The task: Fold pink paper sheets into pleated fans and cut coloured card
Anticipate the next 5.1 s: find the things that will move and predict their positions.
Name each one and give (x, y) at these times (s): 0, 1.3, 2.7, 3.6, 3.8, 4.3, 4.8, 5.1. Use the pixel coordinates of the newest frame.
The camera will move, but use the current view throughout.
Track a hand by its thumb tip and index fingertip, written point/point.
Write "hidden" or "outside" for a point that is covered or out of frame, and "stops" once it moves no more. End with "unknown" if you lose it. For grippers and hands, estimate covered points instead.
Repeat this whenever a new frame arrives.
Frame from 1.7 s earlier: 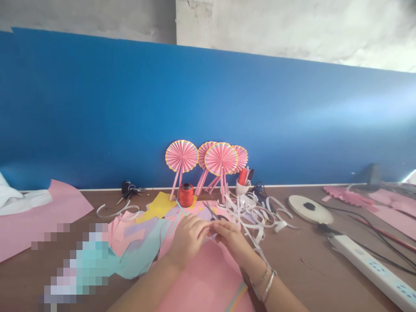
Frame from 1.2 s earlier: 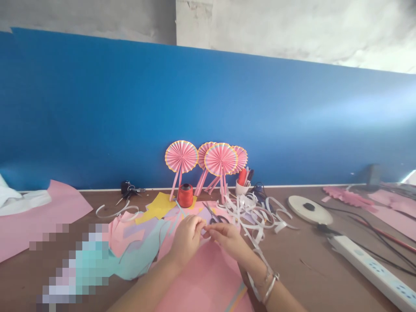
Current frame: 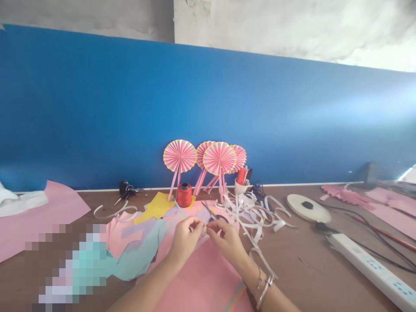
white tape backing strip: hidden hidden hidden hidden hidden (193, 250) (185, 256) (182, 261)
left hand: (203, 223)/(205, 229) (201, 226)/(203, 234) (204, 232)/(205, 225) (203, 229)/(204, 236) (204, 227)/(205, 234) (208, 220)/(209, 234) (198, 217)/(194, 226) (195, 215)/(189, 228)
right hand: (209, 229)/(206, 231) (209, 231)/(204, 238) (211, 232)/(210, 237) (209, 227)/(211, 233) (210, 227)/(212, 232) (211, 227)/(209, 232) (213, 231)/(209, 231) (215, 247)/(212, 243)

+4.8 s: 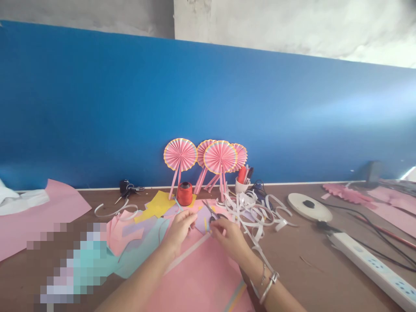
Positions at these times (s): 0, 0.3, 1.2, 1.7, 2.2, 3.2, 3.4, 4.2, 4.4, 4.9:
white tape backing strip: (185, 255) (182, 259) (179, 261) (182, 254) (184, 247) (176, 255) (178, 255) (175, 259) (175, 259) (178, 254)
left hand: (198, 215)/(194, 224) (195, 214)/(190, 226) (188, 206)/(188, 218) (203, 248)/(205, 247) (192, 211)/(192, 221) (182, 209)/(180, 216) (177, 219)/(176, 220) (167, 212)/(164, 224) (169, 213)/(170, 219) (177, 220)/(178, 226)
right hand: (213, 229)/(209, 229) (215, 245)/(212, 241) (212, 242)/(207, 238) (212, 229)/(214, 234) (210, 228)/(211, 231) (209, 230)/(211, 235) stops

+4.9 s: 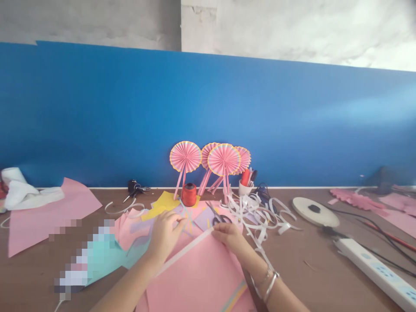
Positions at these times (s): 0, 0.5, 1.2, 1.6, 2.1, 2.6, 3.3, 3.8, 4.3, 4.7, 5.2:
pink paper sheet with striped edge: (198, 278) (198, 280) (197, 277) (197, 277) (197, 277) (198, 276) (200, 259) (214, 289) (211, 280) (208, 283) (205, 286)
white tape backing strip: (182, 252) (182, 255) (155, 269) (155, 270) (154, 269) (154, 268) (163, 208) (140, 201) (135, 206) stops
left hand: (182, 219)/(183, 225) (188, 217)/(187, 227) (202, 233)/(207, 237) (202, 233)/(207, 239) (202, 234)/(205, 242) (202, 233)/(204, 239) (142, 196)/(142, 198) (130, 195)/(131, 194) (164, 214)/(168, 210) (180, 229)/(181, 229) (174, 227)/(178, 228)
right hand: (211, 233)/(213, 237) (209, 237)/(209, 241) (209, 232)/(210, 238) (211, 235)/(209, 239) (211, 238)/(208, 241) (212, 238)/(209, 241) (237, 252)/(238, 253) (239, 251)/(242, 254) (239, 249)/(243, 258) (237, 247)/(240, 256) (235, 253)/(236, 257)

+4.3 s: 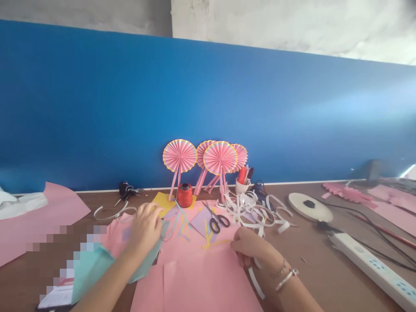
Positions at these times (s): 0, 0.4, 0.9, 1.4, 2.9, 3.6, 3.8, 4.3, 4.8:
pink paper sheet with striped edge: (208, 283) (204, 287) (201, 290) (200, 275) (208, 287) (209, 292) (209, 292) (207, 290) (196, 292)
short yellow paper strip: (206, 230) (206, 230) (206, 230) (206, 230) (206, 230) hidden hidden hidden (186, 230)
left hand: (158, 218)/(163, 213) (175, 232)/(177, 232) (169, 230)/(173, 231) (171, 228)/(172, 231) (204, 291)/(199, 299) (204, 307)/(201, 299) (206, 308)/(203, 296) (207, 299)/(202, 300) (182, 222)/(178, 231)
right hand: (236, 250)/(240, 259) (234, 248)/(238, 257) (233, 254)/(233, 258) (234, 249)/(233, 249) (235, 249)/(228, 243) (209, 243)/(209, 240) (213, 238)/(212, 235) (215, 233)/(213, 231) (205, 238)/(198, 237)

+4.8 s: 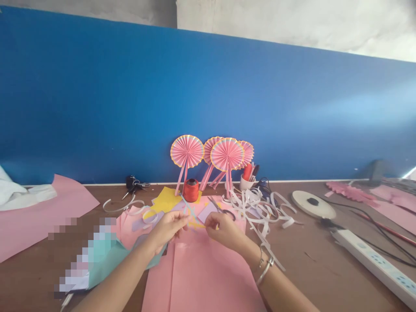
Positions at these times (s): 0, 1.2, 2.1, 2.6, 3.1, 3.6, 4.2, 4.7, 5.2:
pink paper sheet with striped edge: (211, 278) (211, 278) (211, 278) (211, 278) (211, 278) (207, 283) (195, 285) (200, 285) (199, 282)
short yellow paper strip: (196, 224) (188, 238) (188, 244) (188, 244) (188, 244) (189, 245) (186, 244) (188, 249) (189, 242)
left hand: (192, 216)/(187, 224) (176, 240)/(175, 244) (172, 248)/(173, 248) (170, 248)/(171, 248) (169, 250)/(171, 246) (167, 246)/(176, 246) (159, 243)/(170, 246) (162, 250)/(170, 257) (165, 243)/(173, 247)
right hand: (212, 232)/(206, 230) (205, 237)/(199, 239) (208, 246)/(198, 240) (208, 246)/(197, 239) (209, 247)/(198, 240) (208, 243)/(200, 236) (210, 236)/(202, 233) (236, 230)/(232, 234) (220, 233)/(216, 237)

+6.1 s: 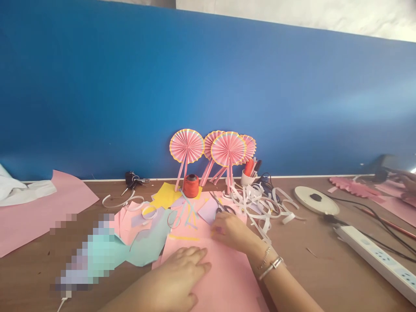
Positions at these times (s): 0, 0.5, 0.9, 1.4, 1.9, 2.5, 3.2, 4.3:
thin yellow paper strip: (209, 229) (204, 227) (199, 225) (195, 223) (200, 225) (199, 241) (199, 242) (209, 240)
left hand: (190, 302)/(213, 268) (199, 256)/(206, 263) (199, 224)/(204, 230) (198, 225)/(198, 229) (193, 227)/(195, 231) (183, 249)/(188, 259) (184, 247)/(189, 258) (179, 265)/(194, 256)
right hand: (217, 233)/(216, 237) (216, 223)/(216, 228) (207, 222)/(204, 228) (208, 228)/(197, 226) (207, 223)/(208, 230) (209, 236)/(210, 242) (209, 237)/(208, 243) (229, 235)/(229, 241)

